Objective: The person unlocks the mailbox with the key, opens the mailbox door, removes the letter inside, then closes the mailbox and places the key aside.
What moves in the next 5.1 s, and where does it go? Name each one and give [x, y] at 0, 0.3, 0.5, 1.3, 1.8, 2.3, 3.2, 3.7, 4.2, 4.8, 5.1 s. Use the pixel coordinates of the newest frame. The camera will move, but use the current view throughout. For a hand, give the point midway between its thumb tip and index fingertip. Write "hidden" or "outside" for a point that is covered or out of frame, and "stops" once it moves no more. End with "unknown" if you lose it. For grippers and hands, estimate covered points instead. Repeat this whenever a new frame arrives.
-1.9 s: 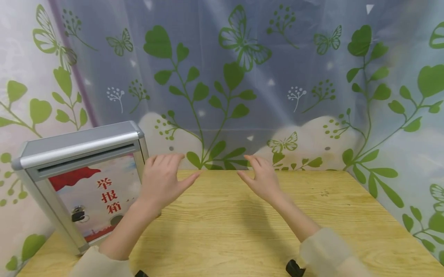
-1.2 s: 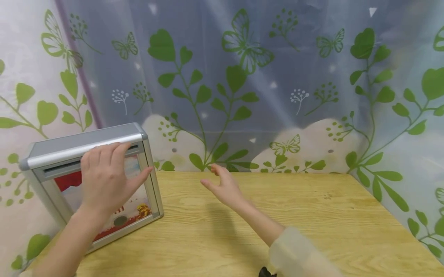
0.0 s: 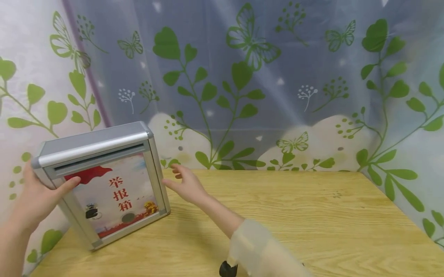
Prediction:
silver mailbox with printed door: [104, 187] [104, 186] [104, 186] [104, 187] [105, 187] [107, 187] [129, 174] [148, 171] [166, 168] [186, 166] [196, 166]
black-headed keys: [92, 212] [92, 212] [92, 212] [92, 212] [92, 212] [94, 212] [115, 201] [136, 196] [153, 192] [171, 187] [180, 186]
left hand: [71, 162] [78, 167] [79, 168] [85, 170] [85, 171] [89, 170] [109, 161] [128, 158] [146, 154] [160, 151] [171, 149]
right hand: [169, 170] [164, 171] [160, 172] [157, 174] [156, 175] [159, 174] [175, 170] [194, 163] [208, 164] [223, 165] [232, 165]

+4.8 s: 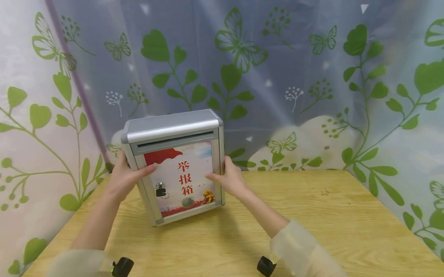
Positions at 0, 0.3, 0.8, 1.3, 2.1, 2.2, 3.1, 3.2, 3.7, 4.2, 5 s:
silver mailbox with printed door: [176, 168] [187, 168] [203, 166] [219, 168] [234, 168] [235, 168] [239, 170] stops
black-headed keys: [161, 190] [171, 189] [186, 185] [200, 186] [214, 185] [215, 185] [218, 186] stops
left hand: [150, 153] [161, 151] [179, 150] [194, 151] [208, 149] [209, 149] [213, 150] [213, 150] [214, 150] [205, 142] [212, 132]
right hand: [214, 167] [223, 166] [237, 165] [250, 168] [263, 171] [264, 172] [268, 174] [268, 174] [267, 175] [268, 174] [279, 162]

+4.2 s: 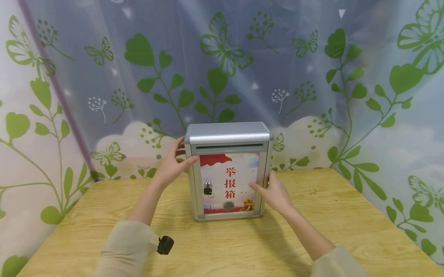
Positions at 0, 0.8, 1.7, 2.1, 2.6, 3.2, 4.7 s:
left hand: [193, 146] [199, 136] [202, 144] [203, 144] [199, 141] stops
right hand: [257, 176] [267, 163] [218, 177] [207, 185] [208, 189] [207, 191] [211, 197]

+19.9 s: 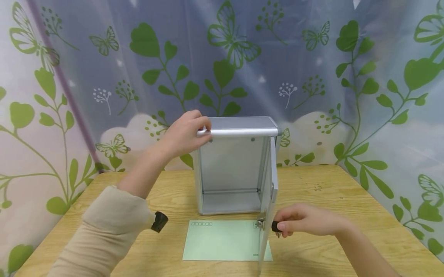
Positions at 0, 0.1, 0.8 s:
black-headed keys: [276, 227] [273, 227] [246, 220]
right hand: [277, 225] [273, 225] [245, 218]

